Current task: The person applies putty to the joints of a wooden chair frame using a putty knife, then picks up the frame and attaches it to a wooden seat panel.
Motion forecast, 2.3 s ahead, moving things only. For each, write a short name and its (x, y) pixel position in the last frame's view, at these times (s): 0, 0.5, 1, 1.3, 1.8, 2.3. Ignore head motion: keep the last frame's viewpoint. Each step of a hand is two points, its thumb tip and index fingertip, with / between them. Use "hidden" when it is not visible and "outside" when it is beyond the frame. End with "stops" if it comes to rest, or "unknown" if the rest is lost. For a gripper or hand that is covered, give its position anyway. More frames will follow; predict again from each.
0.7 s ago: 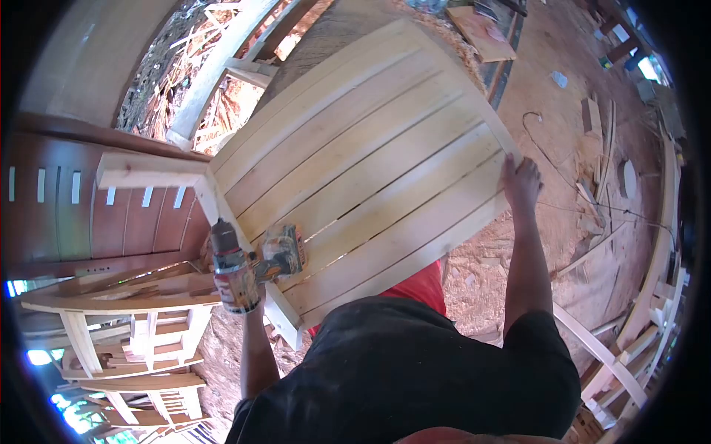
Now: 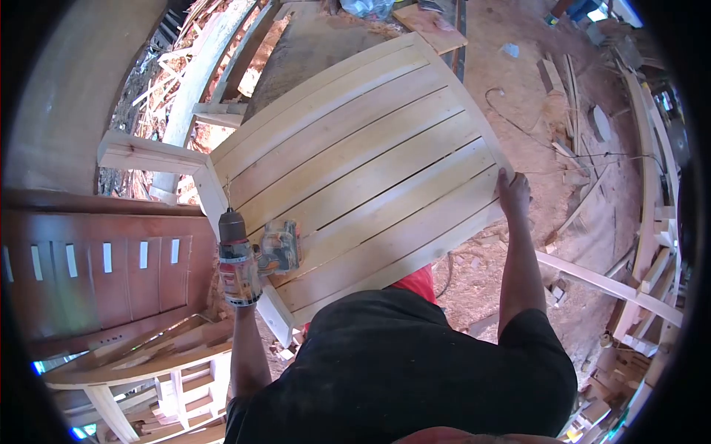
slatted wooden seat panel with attached frame: (355, 178) (358, 182) (381, 196) (381, 207) (374, 215) (357, 215)
cordless drill: (250, 258) (246, 251) (230, 229) (222, 213) (213, 191) (222, 182)
left hand: (249, 265)/(237, 258) (246, 254)/(234, 245) (238, 237)/(225, 226) (231, 219)/(218, 205) (233, 193)/(222, 176) (233, 188)/(219, 171)
right hand: (500, 171)/(515, 176) (507, 191)/(521, 196) (504, 241)/(509, 244) (484, 271)/(488, 275) (456, 289)/(461, 289) (450, 285)/(458, 285)

